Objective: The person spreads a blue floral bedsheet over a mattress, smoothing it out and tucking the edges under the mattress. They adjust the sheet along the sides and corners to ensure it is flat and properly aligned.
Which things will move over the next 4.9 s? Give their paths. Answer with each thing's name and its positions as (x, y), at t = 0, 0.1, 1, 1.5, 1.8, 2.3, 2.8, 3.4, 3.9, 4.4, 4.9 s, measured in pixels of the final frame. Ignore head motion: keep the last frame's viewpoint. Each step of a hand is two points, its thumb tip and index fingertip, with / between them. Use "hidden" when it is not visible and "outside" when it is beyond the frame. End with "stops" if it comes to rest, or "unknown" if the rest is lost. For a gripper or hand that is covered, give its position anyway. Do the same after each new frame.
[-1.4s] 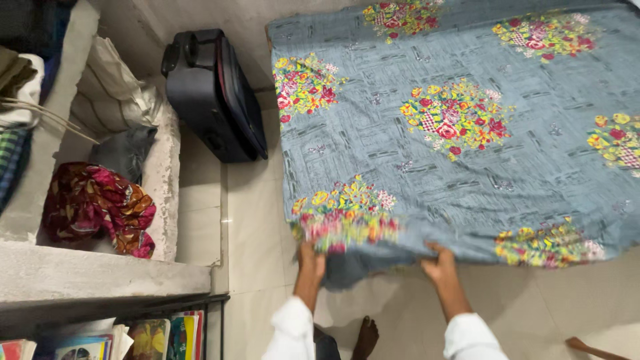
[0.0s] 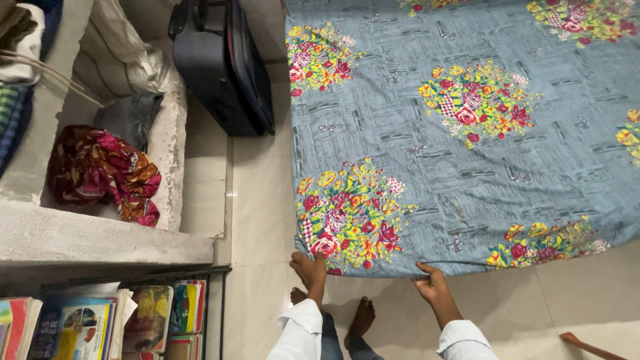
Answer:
blue floral bedsheet: (485, 115) (486, 115) (484, 111) (491, 112) (490, 116) (498, 111) (489, 110) (498, 114) (490, 117) (495, 111) (493, 110)
left hand: (320, 251)/(299, 252) (323, 250)/(297, 241) (327, 252)/(306, 250) (357, 252)/(357, 255) (346, 259)/(337, 261) (344, 241)/(333, 235) (329, 248)/(329, 247) (320, 248)/(313, 239) (344, 258)/(358, 264) (498, 226)/(497, 235) (504, 222)/(500, 225)
right hand: (416, 258)/(414, 252) (416, 258)/(415, 252) (432, 270)/(425, 267) (470, 264)/(463, 265) (481, 236)/(470, 245) (492, 227)/(488, 227) (487, 232)/(481, 231) (521, 229)/(513, 230) (557, 231)/(544, 232) (601, 226)/(584, 237) (602, 209)/(585, 223)

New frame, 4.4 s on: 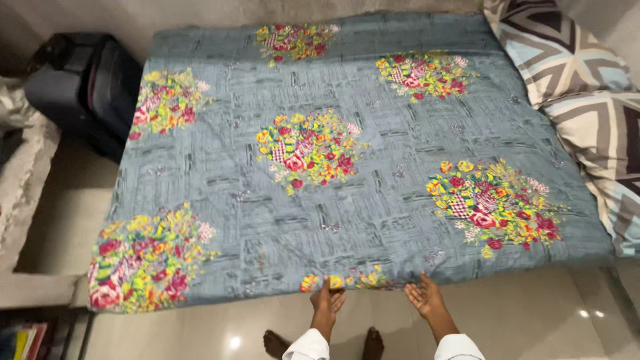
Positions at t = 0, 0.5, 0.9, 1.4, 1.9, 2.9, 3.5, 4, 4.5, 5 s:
blue floral bedsheet: (330, 158) (334, 156) (338, 155) (333, 156) (335, 155) (336, 161) (361, 149) (353, 153) (354, 157) (366, 155)
left hand: (326, 273)/(333, 280) (336, 267)/(339, 269) (334, 258)/(339, 256) (317, 266)/(321, 274) (319, 270)/(323, 275) (439, 256)/(441, 266) (440, 246)/(436, 244) (445, 255)/(443, 257) (447, 256)/(439, 260) (520, 253)/(515, 260)
right hand: (420, 270)/(417, 278) (435, 249)/(428, 262) (448, 234)/(445, 232) (448, 240)/(442, 245) (447, 246)/(443, 250) (532, 249)/(521, 267) (544, 237)/(538, 235) (562, 232)/(550, 245) (565, 240)/(554, 249) (632, 247)/(615, 259)

